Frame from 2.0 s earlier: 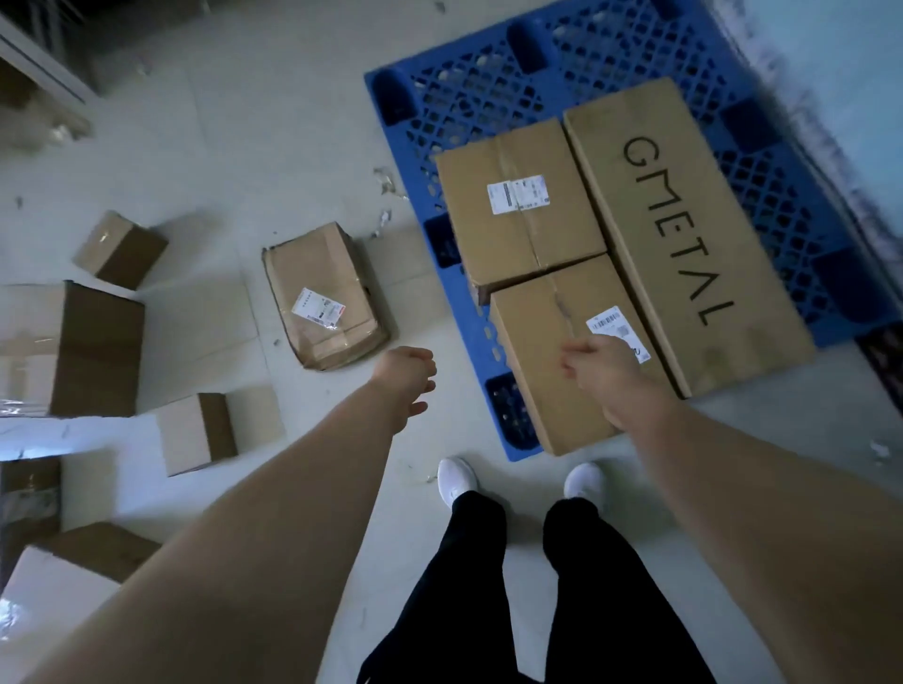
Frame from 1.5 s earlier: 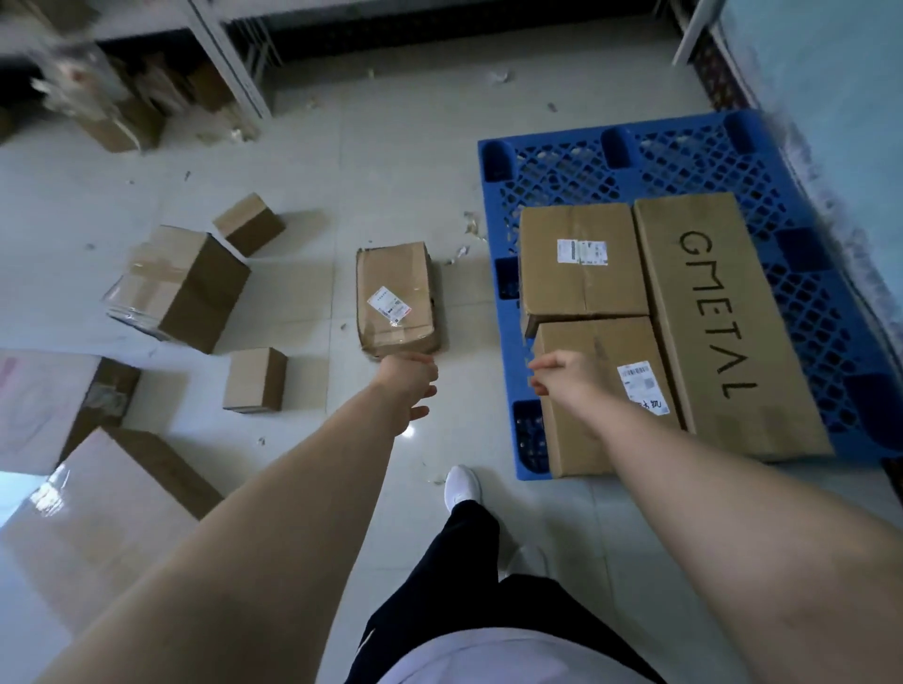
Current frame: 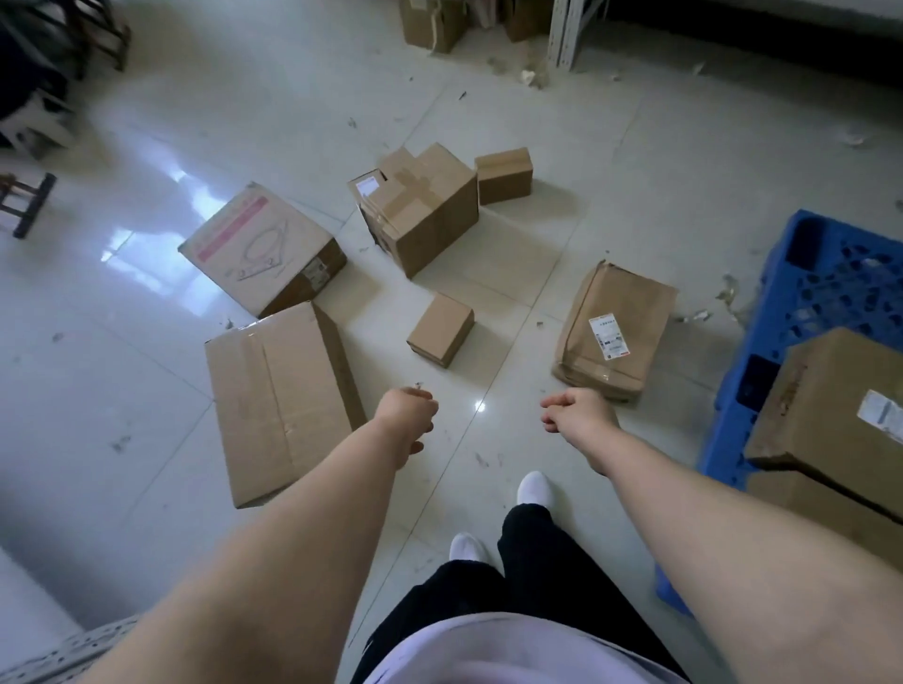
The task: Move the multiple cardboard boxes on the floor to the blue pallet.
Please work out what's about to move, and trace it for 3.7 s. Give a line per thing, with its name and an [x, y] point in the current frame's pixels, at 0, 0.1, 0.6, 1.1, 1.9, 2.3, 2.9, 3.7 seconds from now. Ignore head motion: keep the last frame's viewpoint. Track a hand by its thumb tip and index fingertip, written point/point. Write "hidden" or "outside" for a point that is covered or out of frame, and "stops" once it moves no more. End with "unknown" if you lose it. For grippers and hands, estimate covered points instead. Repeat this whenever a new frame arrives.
large cardboard box with small stamp: [279, 399] [279, 399] [279, 399] [279, 399] [286, 392] [281, 387] [291, 355] [392, 349]
left hand: [433, 408]/[435, 398] [423, 398]/[427, 391] [201, 426]/[208, 420] [219, 435]/[219, 439] [245, 430]/[227, 452] [222, 406]/[200, 429] [210, 340]/[179, 361] [300, 285]/[287, 272]
right hand: [552, 413]/[540, 406] [535, 397]/[523, 392] [336, 374]/[324, 374] [305, 384]/[311, 388] [307, 389]/[341, 392] [299, 360]/[338, 369] [319, 318]/[355, 336] [423, 372]/[453, 414]

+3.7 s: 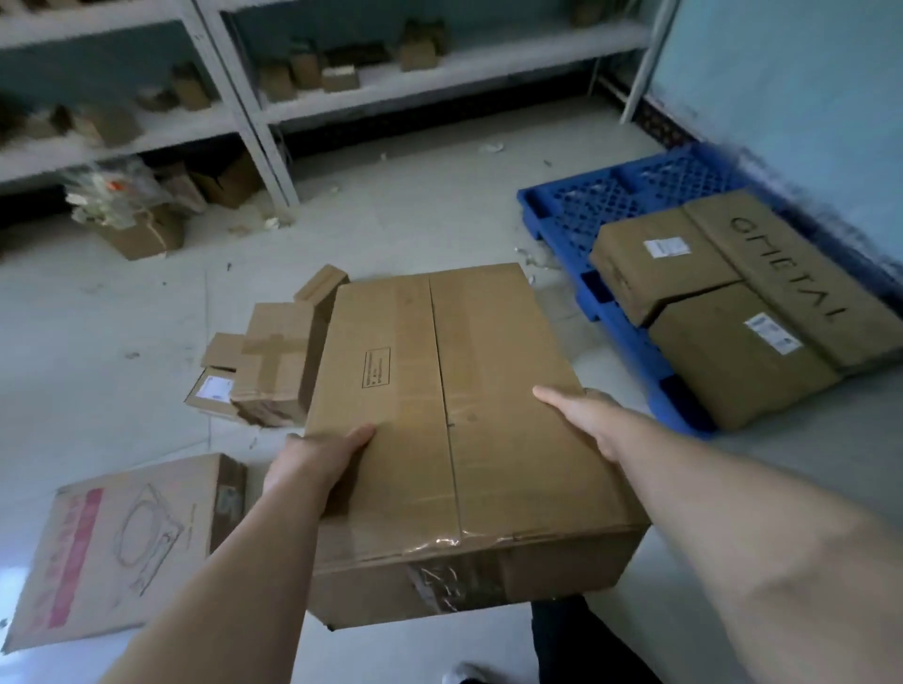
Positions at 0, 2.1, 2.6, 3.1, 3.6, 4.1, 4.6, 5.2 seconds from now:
large cardboard box with small stamp: [454, 423] [748, 186] [733, 207] stops
left hand: [375, 418]/[322, 442] [754, 95]/[698, 109] [706, 143]/[697, 142] [725, 146]/[722, 154] [740, 113]/[734, 119] [702, 99]/[710, 103] [570, 170]/[578, 168] [405, 363]/[404, 360]
right hand: [533, 380]/[560, 401] [833, 143]/[824, 187] unknown

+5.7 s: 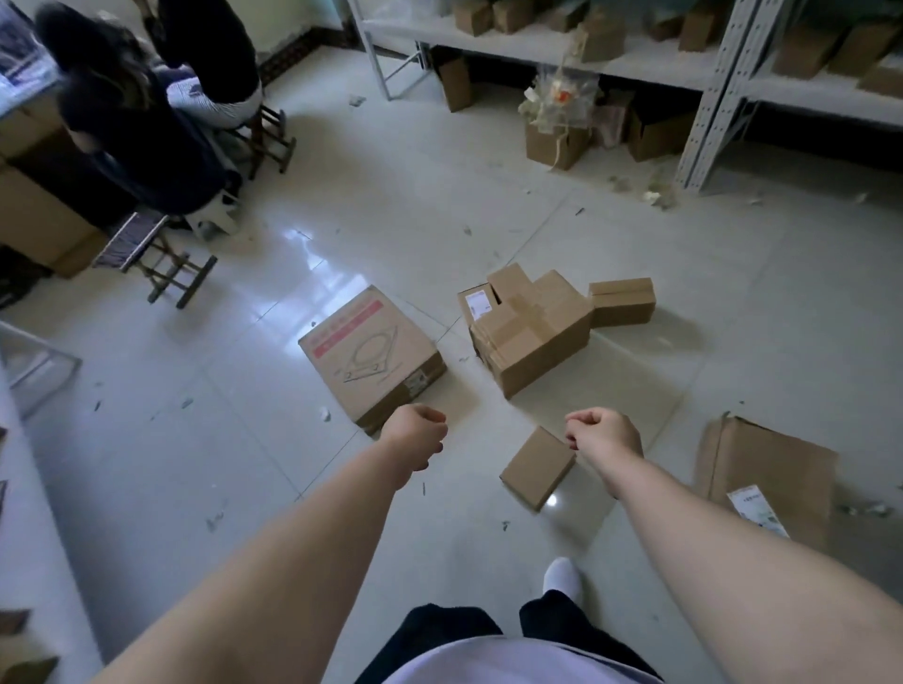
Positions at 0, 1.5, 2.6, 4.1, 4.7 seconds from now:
cross-taped cardboard box: [532, 330] [532, 330] [555, 294] [591, 348] outside
left hand: [439, 425]/[443, 420] [489, 300]/[492, 301] [525, 276]/[520, 276] [565, 279]/[587, 284] outside
right hand: [571, 426]/[565, 426] [540, 321]/[535, 321] [567, 303]/[578, 320] [597, 373]/[609, 405] outside

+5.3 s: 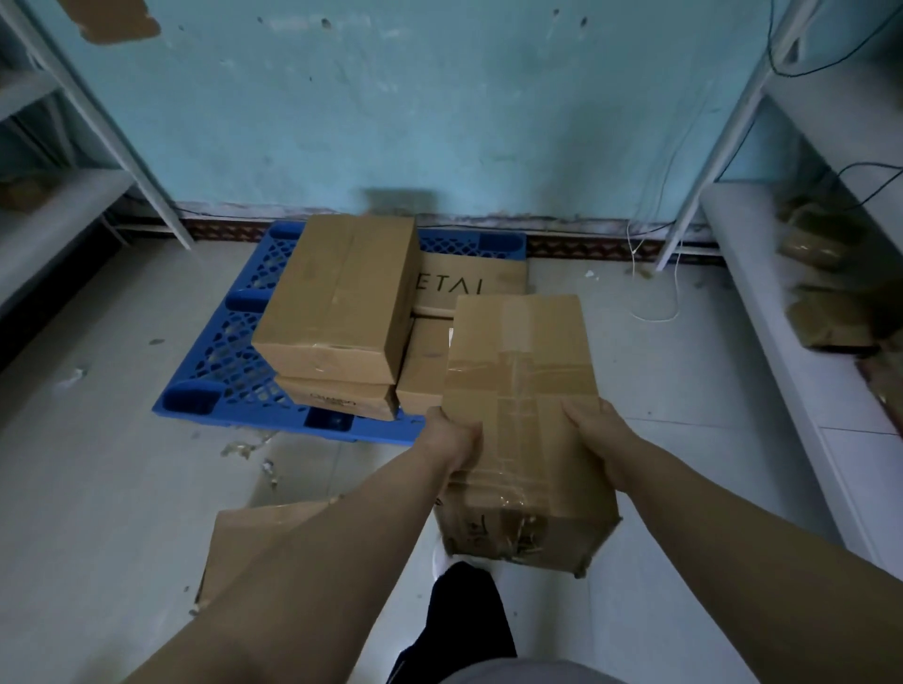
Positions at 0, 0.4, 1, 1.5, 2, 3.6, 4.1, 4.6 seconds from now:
cross-taped cardboard box: [522, 423] [494, 337] [471, 312] [526, 319] [486, 331] [435, 322] stops
left hand: [484, 417]/[459, 413] [458, 335]/[452, 331] [469, 293]/[449, 307] [488, 335]/[470, 351] [467, 336]/[453, 354] unknown
right hand: [563, 394]/[579, 394] [524, 313]/[532, 327] [491, 279]/[494, 281] [514, 278]/[515, 278] [498, 287]/[488, 278] [465, 275]/[452, 279] [439, 416]/[431, 423] [373, 491]/[368, 502]

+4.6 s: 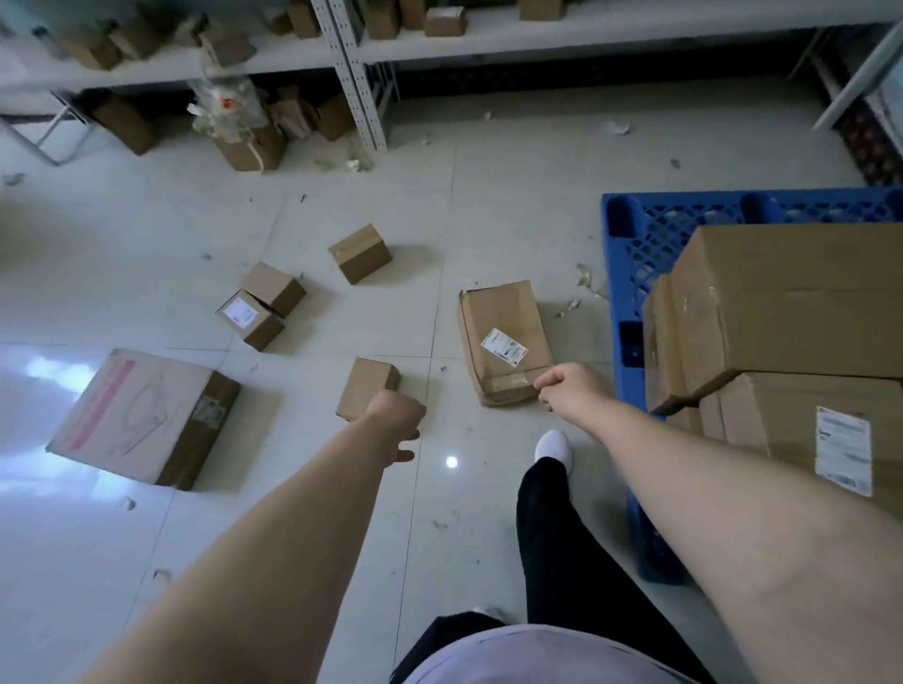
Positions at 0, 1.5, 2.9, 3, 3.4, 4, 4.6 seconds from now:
crumpled cardboard box with slanted label: [505, 341] [503, 333] [521, 188] [522, 168] [553, 131] [710, 234] outside
left hand: [416, 410]/[419, 408] [483, 347]/[465, 360] [478, 180]/[461, 203] [480, 158]/[460, 184] [508, 98]/[488, 127] [679, 164]/[651, 194] outside
right hand: [546, 393]/[533, 389] [535, 341]/[550, 343] [568, 180]/[585, 190] [573, 155]/[601, 166] [607, 115]/[652, 136] [805, 253]/[836, 277] outside

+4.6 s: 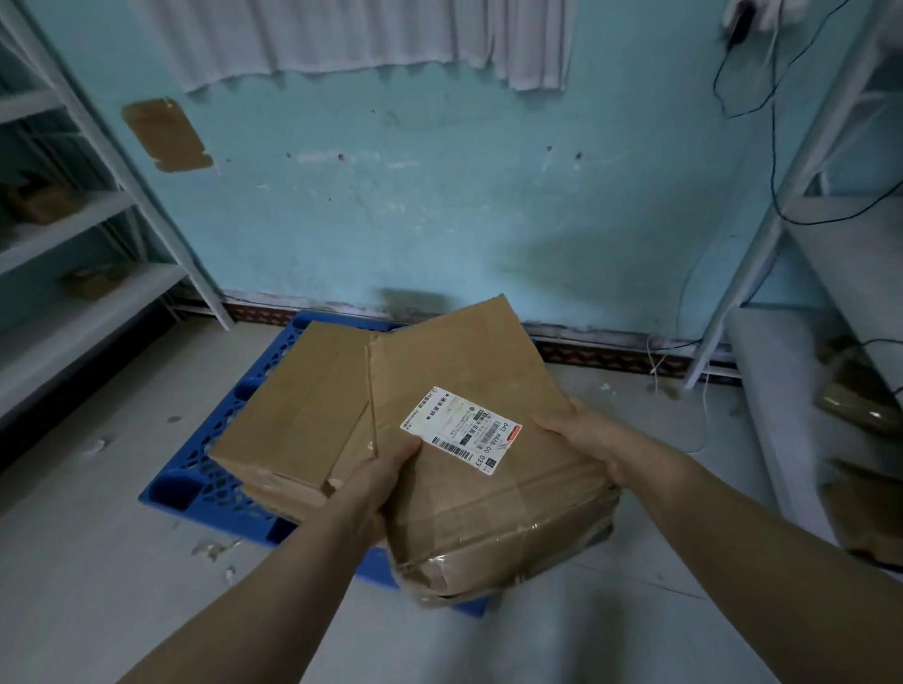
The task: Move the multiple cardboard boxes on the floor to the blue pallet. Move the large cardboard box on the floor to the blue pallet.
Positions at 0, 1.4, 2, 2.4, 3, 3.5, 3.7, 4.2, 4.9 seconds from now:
crumpled cardboard box with slanted label: [483, 444] [485, 327] [462, 351] [455, 373] [453, 387] [447, 374] stops
left hand: [428, 436]/[424, 461] [462, 321]/[457, 348] [460, 353]/[453, 376] [476, 382]/[467, 392] [480, 397]/[470, 408] [455, 373]/[454, 368] [449, 368]/[442, 375] [454, 426]/[443, 432] [439, 666]/[422, 670]
right hand: [532, 412]/[536, 404] [499, 295]/[502, 302] [477, 325]/[472, 324] [482, 362]/[470, 357] [497, 372]/[487, 360] [463, 347]/[459, 352] [457, 343]/[458, 344] [459, 388]/[462, 388] [419, 568]/[420, 579]

